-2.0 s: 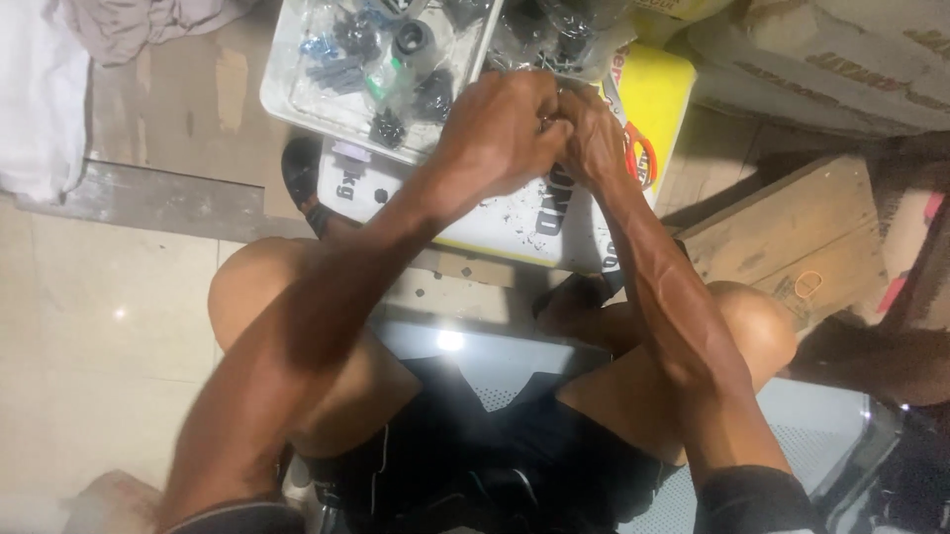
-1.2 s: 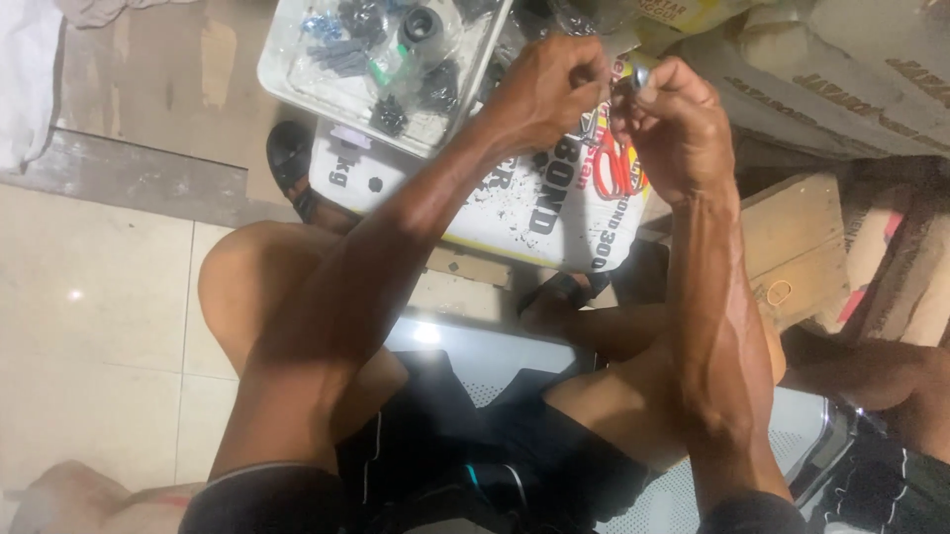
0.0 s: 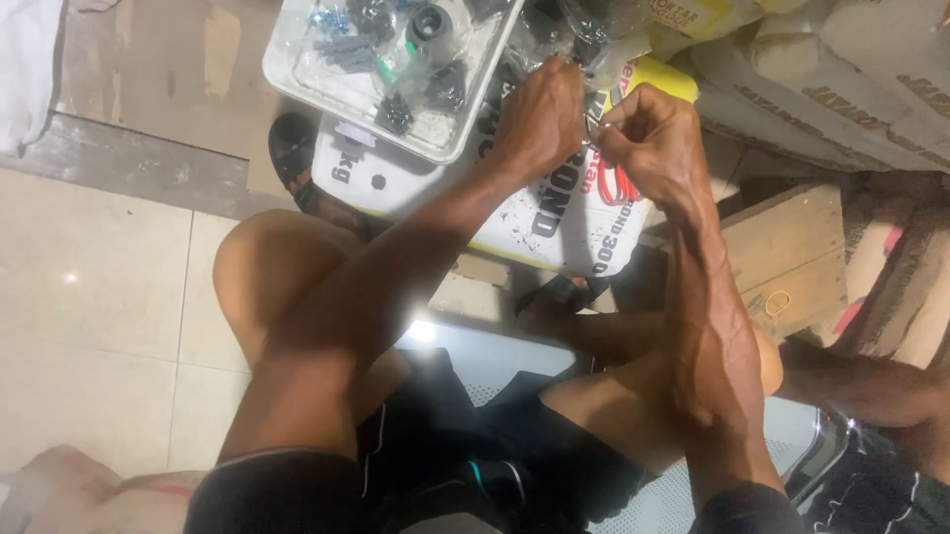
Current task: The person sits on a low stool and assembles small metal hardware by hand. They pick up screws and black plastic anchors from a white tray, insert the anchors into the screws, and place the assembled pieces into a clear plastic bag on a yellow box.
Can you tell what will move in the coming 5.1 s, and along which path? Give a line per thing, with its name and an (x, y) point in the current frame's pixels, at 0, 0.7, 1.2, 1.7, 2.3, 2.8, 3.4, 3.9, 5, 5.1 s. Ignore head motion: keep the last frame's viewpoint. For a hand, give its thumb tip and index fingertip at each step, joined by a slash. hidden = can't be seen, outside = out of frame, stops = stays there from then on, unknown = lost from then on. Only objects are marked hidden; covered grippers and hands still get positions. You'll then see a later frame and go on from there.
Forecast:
small metal screw: hidden hidden (582, 123) (595, 103) (568, 110) (585, 114) (597, 130) hidden hidden hidden
left hand: (578, 79)/(576, 109) (556, 71)/(566, 88) (563, 88)/(571, 106) (564, 121)/(597, 93) (542, 130)/(549, 121) (563, 130)/(574, 136) (563, 79)/(563, 100) (557, 63)/(564, 85) (578, 103)/(578, 124) (589, 114)/(582, 122)
right hand: (612, 133)/(611, 132) (585, 108)/(577, 120) (588, 131)/(587, 131) (603, 126)/(601, 121) (580, 127)/(575, 127) (584, 131)/(588, 129) (595, 138)/(600, 135) (604, 134)/(595, 141) (616, 121)/(625, 122) (621, 123)/(631, 125)

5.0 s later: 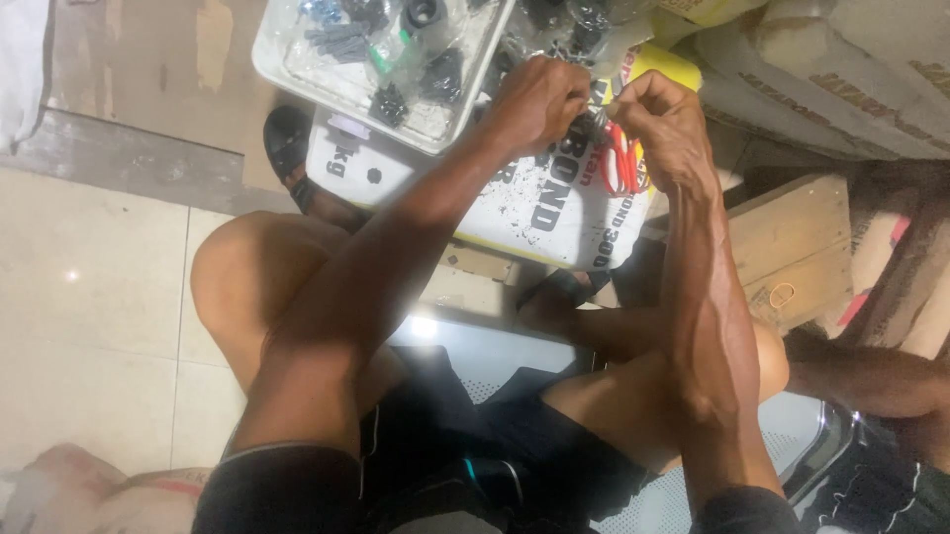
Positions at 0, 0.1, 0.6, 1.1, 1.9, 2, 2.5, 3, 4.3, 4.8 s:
left hand: (576, 90)/(576, 113) (588, 103)/(581, 111) (560, 134)/(594, 139) (555, 104)/(563, 115) (546, 55)/(559, 73) (551, 60)/(561, 76) (581, 101)/(588, 113) (566, 106)/(567, 113) (555, 45)/(560, 64) (549, 56)/(558, 75)
right hand: (615, 109)/(624, 110) (620, 111)/(630, 113) (592, 136)/(600, 141) (579, 117)/(585, 113) (596, 119)/(582, 114) (569, 106)/(554, 117) (611, 103)/(615, 103) (605, 96)/(604, 99) (584, 116)/(567, 113) (560, 125)/(560, 110)

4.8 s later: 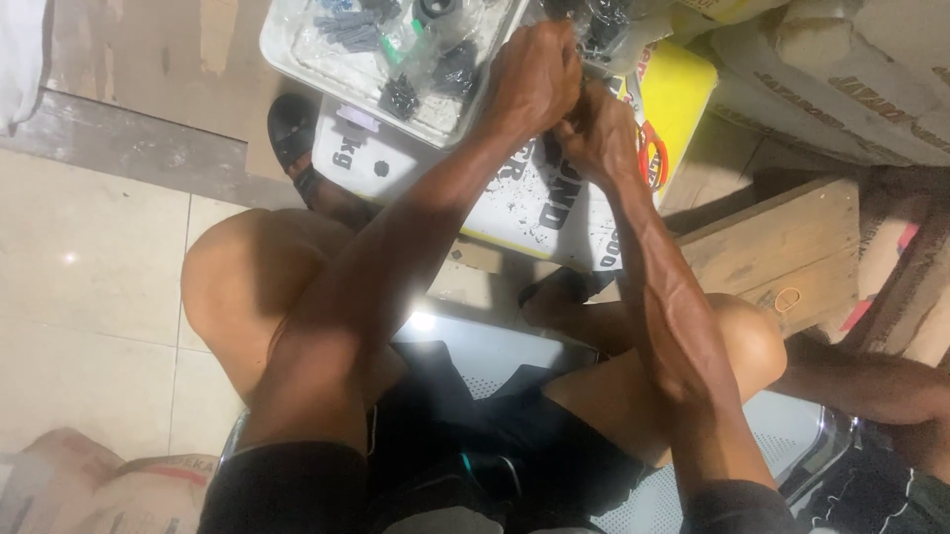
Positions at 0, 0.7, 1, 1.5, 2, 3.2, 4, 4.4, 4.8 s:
small metal screw: hidden (598, 102) (586, 111) (599, 99) (625, 127) hidden hidden hidden hidden
small metal screw: hidden hidden hidden hidden hidden (640, 99) (641, 67) (601, 87) (602, 62)
left hand: (564, 48)/(572, 68) (547, 93)/(568, 109) (563, 116)/(565, 129) (583, 78)/(591, 94) (571, 59)/(576, 57) (603, 112)/(607, 102) (625, 71)/(632, 82) (568, 99)/(585, 100) (595, 70)/(585, 86)
right hand: (572, 119)/(573, 104) (617, 102)/(611, 106) (594, 112)/(597, 123) (610, 106)/(609, 106) (616, 133)/(635, 129) (663, 105)/(662, 101) (644, 88)/(647, 64) (605, 89)/(609, 95) (606, 68)/(611, 59)

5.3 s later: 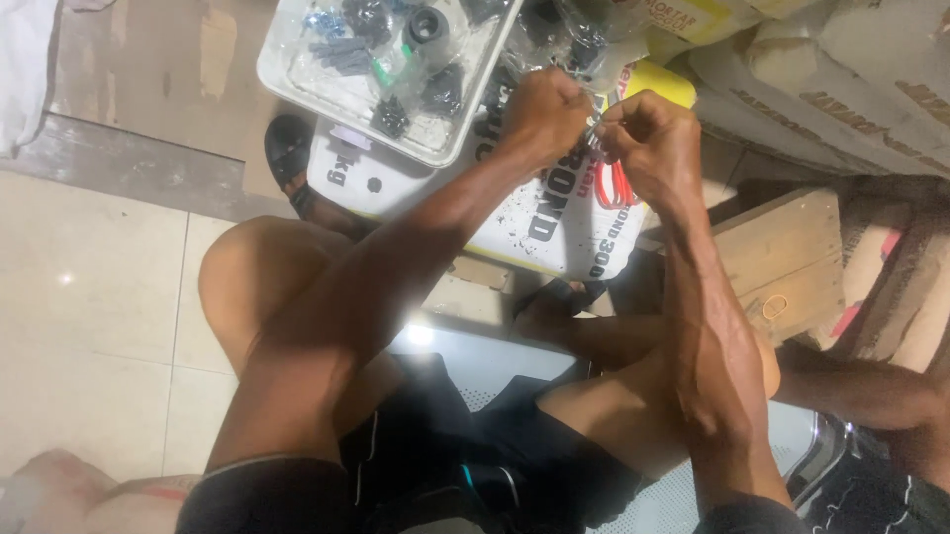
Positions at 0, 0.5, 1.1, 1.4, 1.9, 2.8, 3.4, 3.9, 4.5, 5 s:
small metal screw: hidden hidden (594, 130) (617, 101) (601, 114) (610, 130) hidden hidden hidden hidden
small metal screw: hidden hidden hidden hidden hidden hidden hidden hidden (625, 101) (587, 105)
left hand: (584, 104)/(578, 120) (596, 32)/(598, 38) (559, 111)/(565, 101) (568, 93)/(575, 119) (587, 108)/(584, 130) (579, 79)/(577, 92) (574, 44)/(567, 51) (576, 60)/(569, 66) (593, 106)/(579, 124) (572, 104)/(568, 114)
right hand: (602, 126)/(604, 126) (563, 131)/(563, 141) (586, 129)/(574, 126) (629, 111)/(629, 101) (612, 121)/(610, 117) (621, 140)/(624, 139) (593, 125)/(595, 148) (565, 138)/(564, 132) (638, 103)/(636, 93) (600, 109)/(595, 103)

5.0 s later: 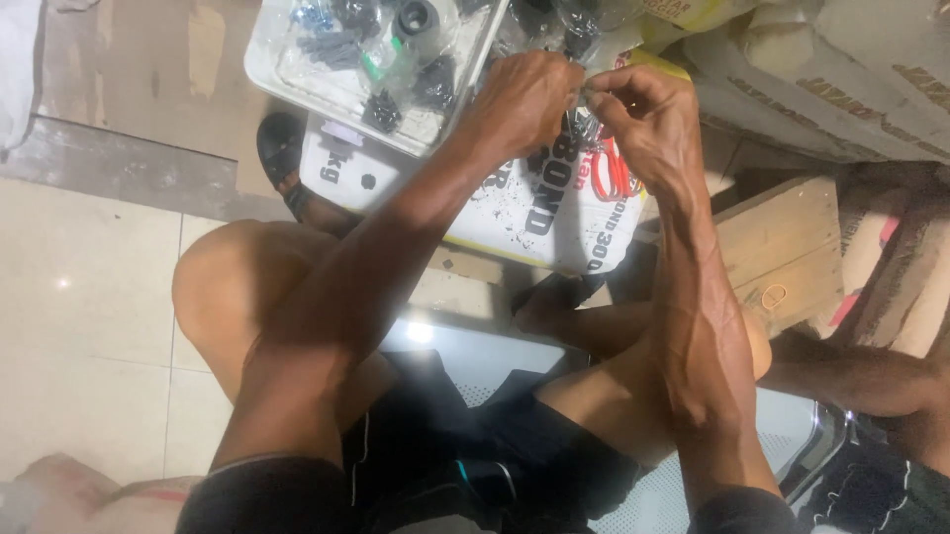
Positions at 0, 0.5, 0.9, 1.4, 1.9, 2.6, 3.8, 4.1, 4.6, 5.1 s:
small metal screw: hidden hidden hidden hidden (606, 90) (578, 94) hidden hidden hidden hidden
small metal screw: hidden hidden hidden hidden hidden hidden hidden (617, 134) (606, 116) (643, 125)
left hand: (568, 92)/(564, 102) (566, 85)/(570, 100) (530, 96)/(540, 131) (540, 43)/(556, 61) (580, 82)/(577, 94) (566, 91)/(568, 107) (548, 84)/(544, 84) (528, 89)/(528, 85) (578, 102)/(582, 104) (631, 126)/(628, 130)
right hand: (596, 95)/(591, 90) (582, 102)/(584, 105) (610, 137)/(598, 128) (552, 97)/(555, 97) (628, 98)/(618, 81) (584, 96)/(584, 99) (621, 128)/(603, 134) (614, 134)/(601, 128) (601, 121)/(601, 118) (659, 131)/(664, 125)

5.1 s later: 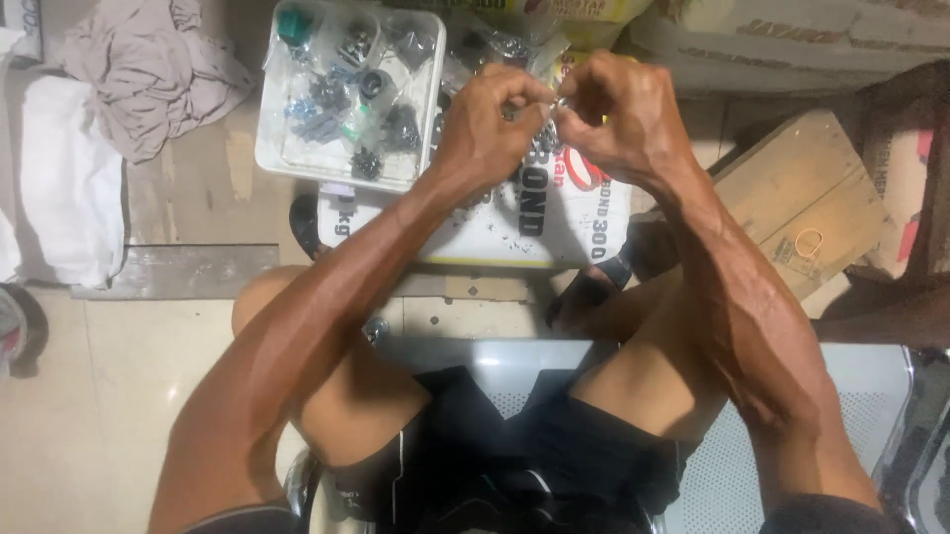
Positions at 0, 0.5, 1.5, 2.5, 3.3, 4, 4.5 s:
small metal screw: (555, 104) (551, 104) (579, 114) hidden hidden hidden hidden
small metal screw: hidden hidden hidden hidden (525, 109) (509, 99) (506, 91)
left hand: (546, 107)/(546, 112) (538, 105)/(536, 121) (512, 113)/(499, 109) (521, 96)/(521, 96) (501, 83)/(509, 87) (497, 77)/(503, 85) (499, 86)/(509, 100)
right hand: (568, 104)/(571, 98) (554, 114)/(559, 111) (573, 113)/(566, 115) (563, 145)/(559, 149) (544, 105)/(531, 111) (519, 96)/(515, 106) (516, 93)/(516, 96)

